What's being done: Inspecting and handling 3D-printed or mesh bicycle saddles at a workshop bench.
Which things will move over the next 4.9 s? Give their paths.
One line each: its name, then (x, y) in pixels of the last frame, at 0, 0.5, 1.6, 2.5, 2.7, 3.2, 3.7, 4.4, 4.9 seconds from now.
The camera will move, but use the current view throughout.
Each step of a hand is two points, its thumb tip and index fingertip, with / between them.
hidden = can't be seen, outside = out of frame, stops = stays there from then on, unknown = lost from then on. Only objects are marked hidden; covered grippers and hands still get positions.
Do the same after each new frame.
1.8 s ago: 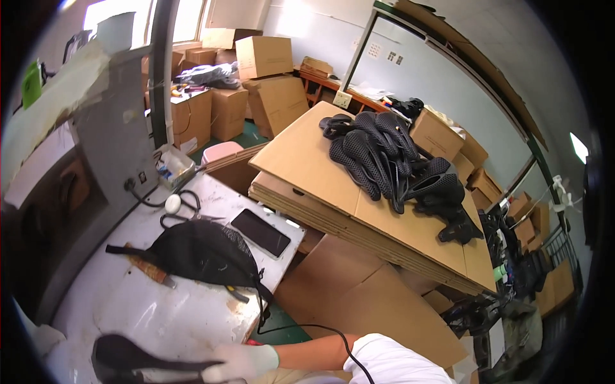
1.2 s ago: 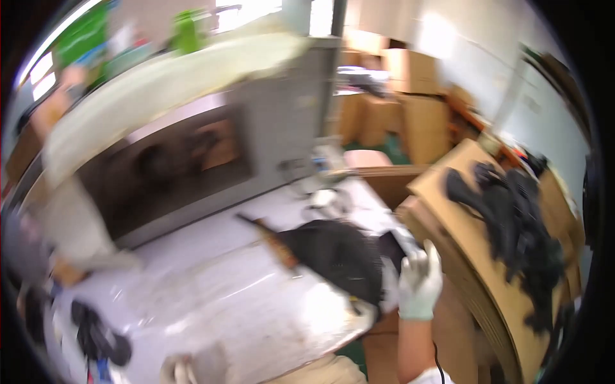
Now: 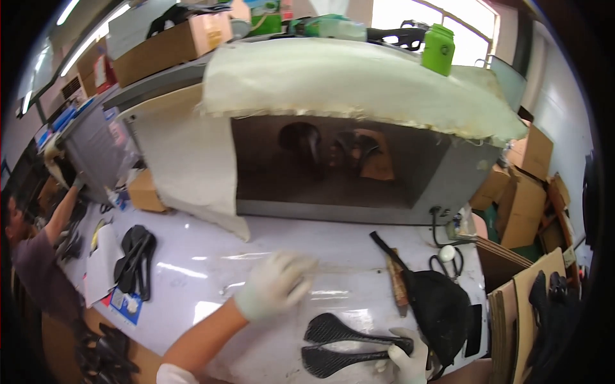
black honeycomb mesh saddle pad: (348, 346) (374, 344) (265, 321) (265, 321) (265, 321) (265, 321) (265, 321) (261, 341) (306, 371)
black saddle shell with rails: (303, 144) (303, 144) (305, 155) (326, 283) (339, 303) (337, 370) (345, 371) (317, 379) (311, 371)
black saddle shell with rails: (117, 344) (117, 344) (117, 344) outside outside (231, 330) (299, 166) (300, 154) (300, 154)
left hand: (308, 280)/(313, 261) (359, 169)/(344, 148) (238, 361)/(225, 343) outside outside (218, 339)/(242, 344) (273, 189)/(292, 195) (244, 352)/(256, 346) (295, 381)/(294, 349)
right hand: (387, 349)/(389, 334) (428, 347)/(414, 350) (326, 176)/(313, 179) (419, 266)/(398, 271) (432, 273)/(417, 285) (363, 341)/(374, 326) (346, 369)/(357, 354) (307, 377)/(326, 354) outside/(328, 355)

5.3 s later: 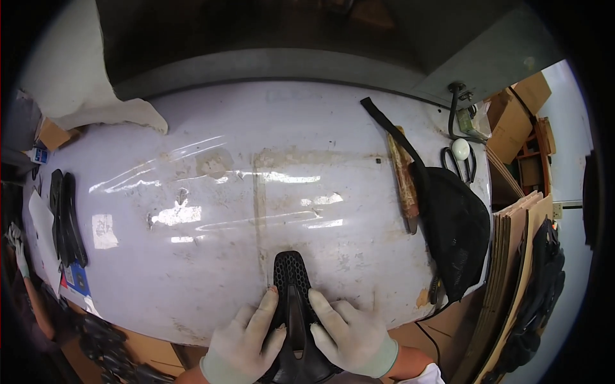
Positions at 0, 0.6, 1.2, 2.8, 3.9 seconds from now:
black honeycomb mesh saddle pad: (295, 322) (295, 328) (295, 331) (301, 334) (293, 332)
black saddle shell with rails: (297, 336) (296, 341) (298, 353) (301, 346) (297, 342)
left hand: (282, 333)/(270, 293) (284, 341)/(279, 303) (292, 319)/(289, 275) (288, 307)/(295, 271) outside/(269, 360)
right hand: (316, 330)/(314, 293) (306, 348)/(312, 309) (307, 332)/(310, 295) (323, 381)/(313, 361) (333, 365)/(320, 356)

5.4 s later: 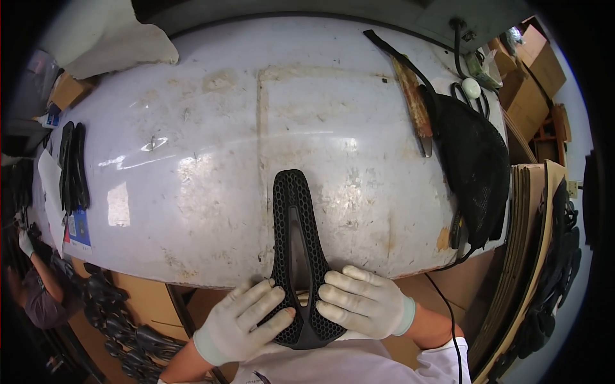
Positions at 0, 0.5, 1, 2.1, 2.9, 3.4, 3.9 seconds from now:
black honeycomb mesh saddle pad: (299, 264) (295, 290) (305, 334) (292, 347) (261, 327) (263, 345) (293, 349)
black saddle shell with rails: (301, 271) (301, 297) (306, 341) (286, 331) (257, 318) (267, 328) (282, 332)
left hand: (282, 328)/(290, 308) (291, 282)/(287, 248) (300, 341)/(302, 296) (292, 351)/(292, 329) (276, 341)/(290, 326) (165, 368)/(207, 328) (200, 358)/(239, 326)
right hand: (340, 319)/(321, 302) (341, 334)/(325, 324) (309, 328)/(298, 302) (294, 361)/(316, 340) (290, 351)/(323, 338) (352, 329)/(348, 315) (374, 356)/(371, 324)

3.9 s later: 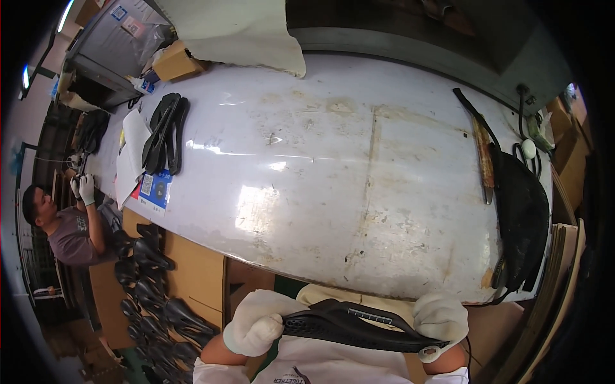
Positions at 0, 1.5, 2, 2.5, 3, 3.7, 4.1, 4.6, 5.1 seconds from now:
black honeycomb mesh saddle pad: (356, 336) (356, 304) (359, 300) (352, 303) (352, 299) (354, 292) (377, 290) (347, 195) (352, 241)
black saddle shell with rails: (351, 320) (366, 275) (366, 272) (360, 272) (360, 269) (366, 264) (376, 266) (363, 201) (357, 252)
left hand: (279, 325)/(308, 311) (340, 312)/(340, 289) (330, 313)/(334, 293) (336, 304)/(332, 291) (351, 307)/(327, 285) (358, 299)/(334, 276) (372, 300)/(364, 256) (388, 311)/(344, 234) (357, 319)/(341, 249)
right hand: (417, 355)/(419, 330) (377, 318)/(420, 307) (393, 308)/(420, 302) (370, 318)/(414, 302) (368, 313)/(412, 296) (363, 304)/(414, 292) (377, 300)/(424, 285) (328, 243)/(339, 222) (412, 275)/(389, 259)

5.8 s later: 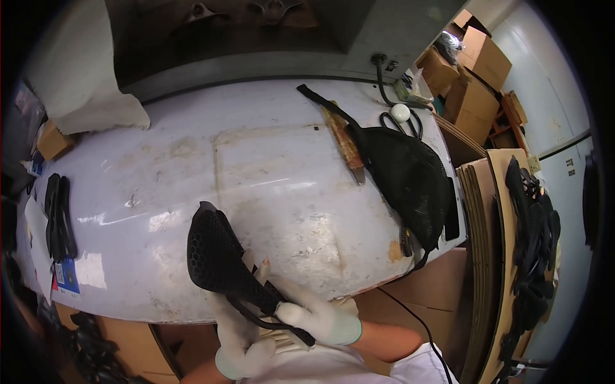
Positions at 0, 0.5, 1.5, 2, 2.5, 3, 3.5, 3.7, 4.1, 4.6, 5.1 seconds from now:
black honeycomb mesh saddle pad: (234, 269) (221, 273) (263, 350) (258, 350) (295, 333) (300, 334) (302, 332) (301, 333) (309, 330) (274, 338) (281, 354)
black saddle shell with rails: (245, 283) (233, 276) (259, 341) (262, 322) (274, 309) (278, 308) (275, 307) (276, 307) (280, 306) (278, 350) (279, 345)
left hand: (278, 349)/(212, 260) (251, 307)/(216, 267) (249, 372)/(261, 347) (260, 365)/(257, 341) (294, 352)/(282, 321) (300, 352)/(290, 322) (298, 351)/(286, 326) (300, 352)/(286, 325) (295, 352)/(284, 324) (259, 356)/(269, 337) (271, 339)/(264, 332)
right hand: (278, 309)/(259, 282) (265, 332)/(251, 297) (281, 357)/(283, 341) (281, 363)/(270, 336) (291, 341)/(297, 309) (303, 335)/(305, 312) (309, 333)/(304, 318) (298, 339)/(300, 316) (295, 343)/(299, 309) (319, 336)/(291, 320) (290, 337)/(292, 329)

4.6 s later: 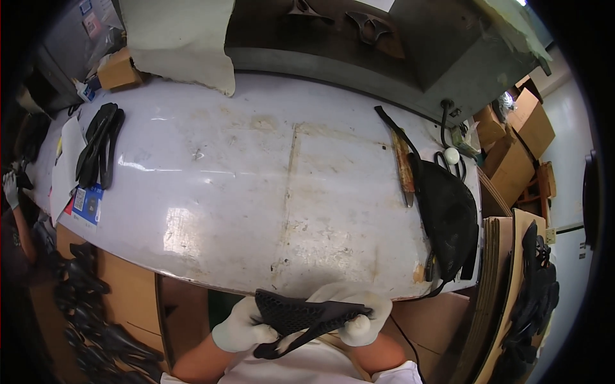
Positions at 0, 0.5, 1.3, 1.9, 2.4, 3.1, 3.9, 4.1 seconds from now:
black honeycomb mesh saddle pad: (306, 319) (306, 336) (314, 331) (316, 332) (315, 333) (353, 297) (328, 186) (471, 208)
black saddle shell with rails: (306, 331) (307, 327) (316, 318) (319, 320) (317, 321) (347, 292) (326, 194) (466, 211)
left hand: (282, 334)/(294, 319) (303, 319)/(295, 312) (308, 332)/(298, 299) (316, 336)/(307, 301) (312, 314)/(298, 308) (320, 341)/(337, 308) (257, 228)/(234, 190) (287, 225)/(291, 188)
right hand: (358, 321)/(328, 305) (321, 321)/(322, 315) (327, 325)/(326, 288) (327, 325)/(333, 305) (328, 303)/(326, 305) (393, 279)/(336, 271) (343, 304)/(324, 287) (446, 282)/(434, 279)

